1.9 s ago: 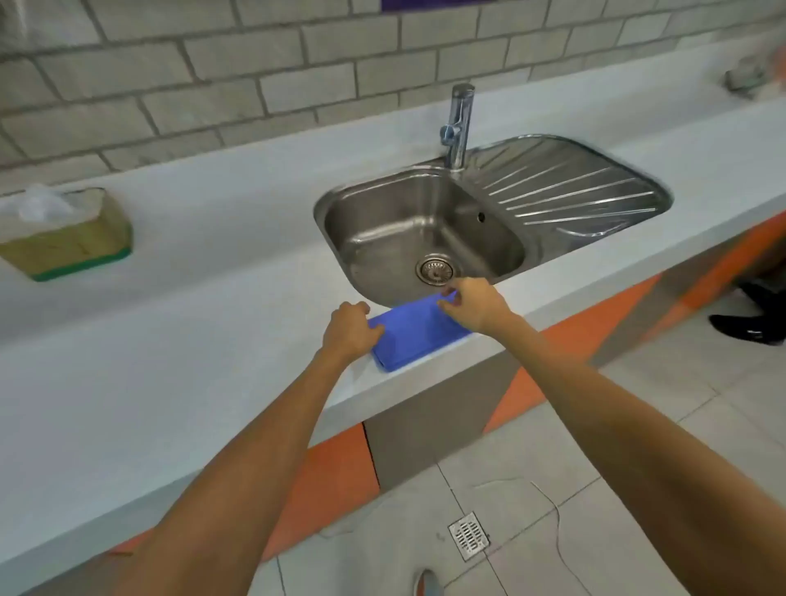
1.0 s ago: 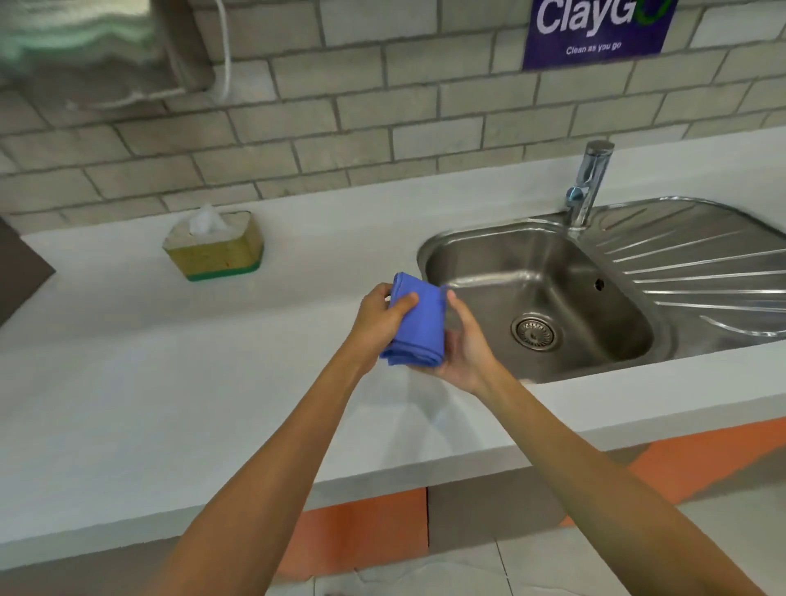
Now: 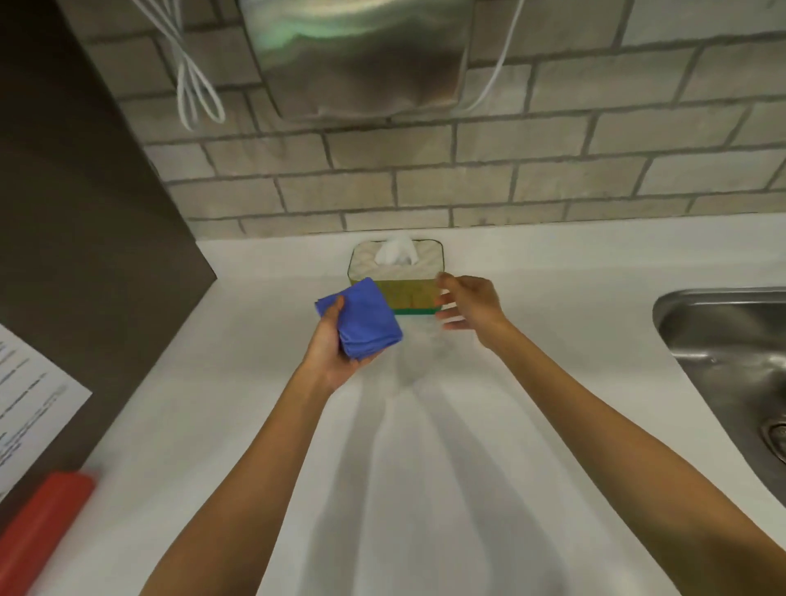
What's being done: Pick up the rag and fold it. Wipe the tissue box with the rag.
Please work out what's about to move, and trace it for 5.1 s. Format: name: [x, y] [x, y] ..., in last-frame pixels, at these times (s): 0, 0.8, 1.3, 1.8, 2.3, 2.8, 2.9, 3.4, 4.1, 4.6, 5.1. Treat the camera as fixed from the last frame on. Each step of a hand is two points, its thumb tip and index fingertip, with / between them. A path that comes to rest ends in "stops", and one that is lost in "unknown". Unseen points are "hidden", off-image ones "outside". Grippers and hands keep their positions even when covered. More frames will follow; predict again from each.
blue rag: [362, 318] [341, 284] [333, 326] [332, 323] [336, 309] [354, 300] [359, 301] [362, 314] [389, 314] [401, 338] [384, 325]
yellow-green tissue box: [397, 275] [400, 279] [404, 331] [403, 332] [405, 324] [410, 325] [410, 326] [414, 328] [406, 328] stops
left hand: [341, 299]/[370, 304] [349, 272]/[349, 280] [339, 309]/[339, 323] [340, 303]/[336, 324] [342, 287]/[342, 310] [358, 295]/[341, 284] [379, 299]/[359, 280] [381, 317]/[361, 292] [412, 322]/[400, 292] [418, 349]/[411, 318] [407, 333]/[392, 302]
right hand: [437, 272]/[434, 286] [435, 277]/[432, 274] [446, 308]/[457, 318] [438, 300]/[455, 306] [435, 292]/[455, 294] [435, 292]/[445, 306] [439, 295]/[440, 309] [440, 297]/[441, 310] [432, 294]/[434, 314] stops

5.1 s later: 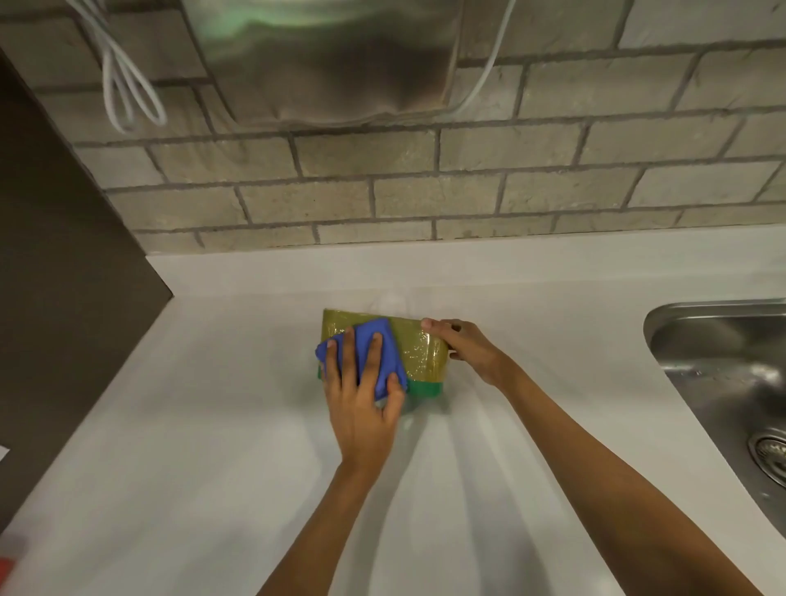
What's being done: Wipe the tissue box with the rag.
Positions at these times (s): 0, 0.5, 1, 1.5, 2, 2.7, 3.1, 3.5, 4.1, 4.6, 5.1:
blue rag: [364, 358] [346, 353] [363, 351] [365, 368] [329, 384] [314, 411] [352, 404] [331, 375] [336, 371] [322, 364] [331, 341]
yellow-green tissue box: [384, 353] [383, 350] [388, 353] [376, 345] [370, 353] [378, 361] [379, 356] [400, 357] [408, 366] [397, 372] [403, 367]
left hand: [389, 366]/[372, 332] [363, 355]/[337, 325] [384, 355]/[359, 321] [414, 359]/[343, 343] [352, 376]/[322, 365] [321, 400]/[298, 387] [364, 385]/[328, 380] [346, 363]/[331, 353] [348, 348]/[342, 346] [339, 321]/[332, 340] [347, 340]/[323, 313]
right hand: [415, 321]/[421, 340] [421, 322]/[421, 337] [424, 329]/[431, 331] [410, 330]/[428, 318] [395, 389]/[407, 360] [453, 313]/[457, 305] [435, 317]/[421, 321] [452, 365]/[456, 340] [458, 350]/[464, 337] [454, 333]/[463, 332] [445, 325]/[444, 330]

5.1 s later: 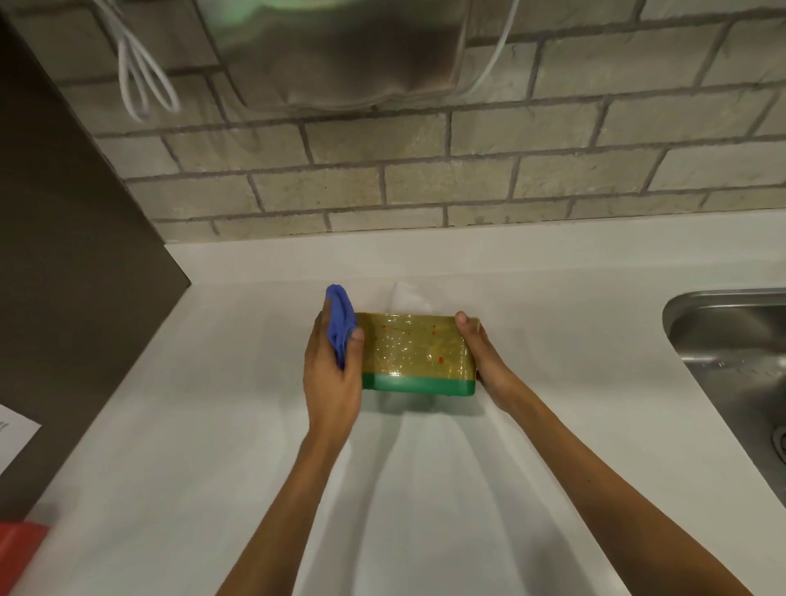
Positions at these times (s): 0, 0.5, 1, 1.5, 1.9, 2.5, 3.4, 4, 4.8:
blue rag: [340, 326] [377, 345] [384, 359] [372, 362] [407, 364] [392, 348] [370, 385] [363, 384] [444, 492]
yellow-green tissue box: [411, 353] [409, 352] [410, 355] [414, 351] [415, 350] [421, 337] [405, 340] [407, 342] [416, 347]
left hand: [356, 324]/[332, 299] [425, 349]/[398, 315] [419, 373]/[402, 330] [402, 373]/[393, 328] [435, 378]/[425, 328] [423, 353]/[382, 317] [369, 347]/[365, 357] [381, 363]/[353, 362] [422, 431]/[445, 424]
right hand: [454, 310]/[454, 317] [442, 321]/[428, 336] [449, 322]/[445, 330] [450, 318]/[444, 328] [450, 323]/[446, 337] [430, 318]/[445, 331] [419, 348]/[458, 327] [409, 377]/[434, 363] [431, 459]/[429, 433]

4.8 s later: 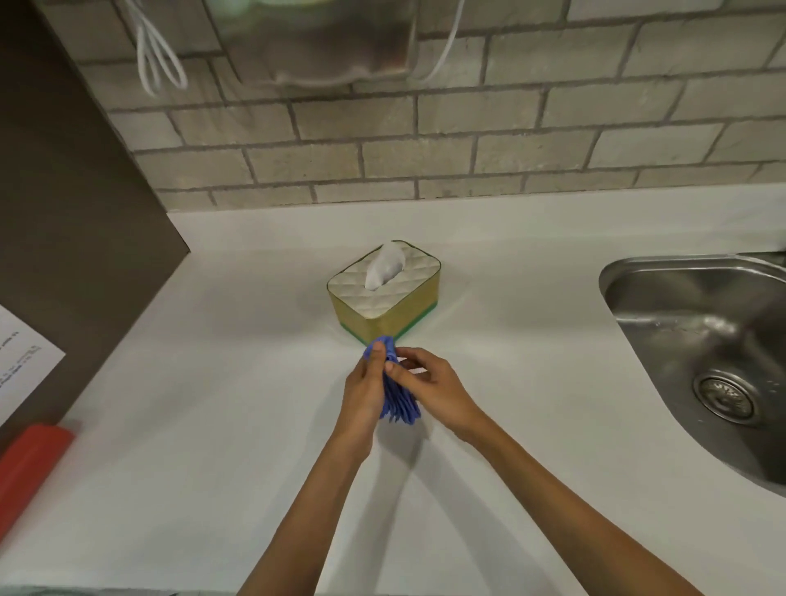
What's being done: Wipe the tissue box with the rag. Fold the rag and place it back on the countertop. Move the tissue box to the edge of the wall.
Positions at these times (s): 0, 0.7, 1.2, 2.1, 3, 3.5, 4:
blue rag: [393, 382] [652, 438] outside outside hidden hidden hidden
yellow-green tissue box: [384, 292] [384, 292] [384, 292] [384, 292] [384, 294] [372, 271] [367, 248]
left hand: [379, 340]/[400, 342] [581, 407]/[578, 397] [767, 528]/[736, 507] [654, 388]/[616, 372] [352, 303]/[358, 301] [327, 259]/[336, 270] [322, 227]/[329, 238]
right hand: [385, 361]/[387, 350] [697, 432]/[678, 405] outside [742, 393]/[736, 375] [429, 262]/[443, 260] [406, 265]/[425, 258] [395, 247]/[409, 242]

